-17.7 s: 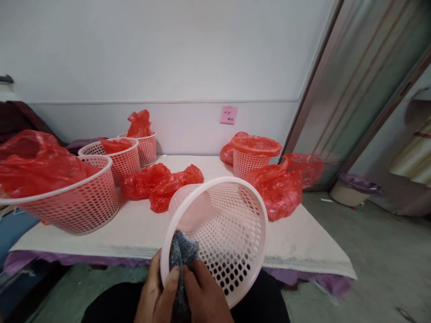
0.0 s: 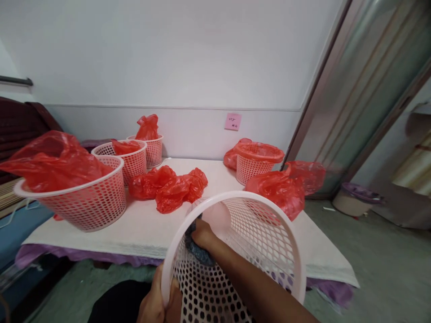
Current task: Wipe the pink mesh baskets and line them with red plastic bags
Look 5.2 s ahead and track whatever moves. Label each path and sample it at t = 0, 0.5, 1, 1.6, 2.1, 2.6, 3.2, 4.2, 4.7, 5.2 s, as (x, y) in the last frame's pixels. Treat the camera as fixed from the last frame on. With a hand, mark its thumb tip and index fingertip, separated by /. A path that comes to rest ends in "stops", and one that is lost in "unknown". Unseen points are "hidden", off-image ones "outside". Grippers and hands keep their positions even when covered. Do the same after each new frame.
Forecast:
pink mesh basket: hidden (188, 237) (213, 228) (210, 214) (184, 206) (204, 203) (209, 205) (216, 208) hidden hidden
gray-blue cleaning cloth: (197, 244) (244, 216) (245, 255) (275, 215) (217, 208) (230, 206) (213, 207) (212, 222) (206, 216) (208, 212)
right hand: (189, 223)/(191, 222) (246, 230)/(237, 218) (251, 266)/(249, 245) (273, 217)/(276, 207) (218, 227)/(223, 198) (234, 210)/(231, 198) (215, 225)/(217, 201) (204, 243)/(224, 217) (215, 237)/(214, 207) (210, 234)/(212, 208)

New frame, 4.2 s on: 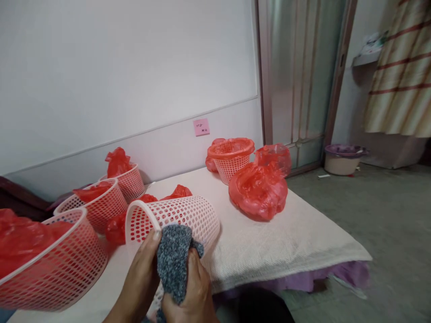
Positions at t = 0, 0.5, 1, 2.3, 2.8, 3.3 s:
gray-blue cleaning cloth: (176, 258) (164, 255) (173, 245) (166, 263) (183, 242) (189, 235)
right hand: (174, 288)/(185, 248) (181, 277)/(170, 241) (181, 271)/(176, 240) (163, 291)/(169, 251) (187, 264)/(184, 232) (191, 257)/(190, 228)

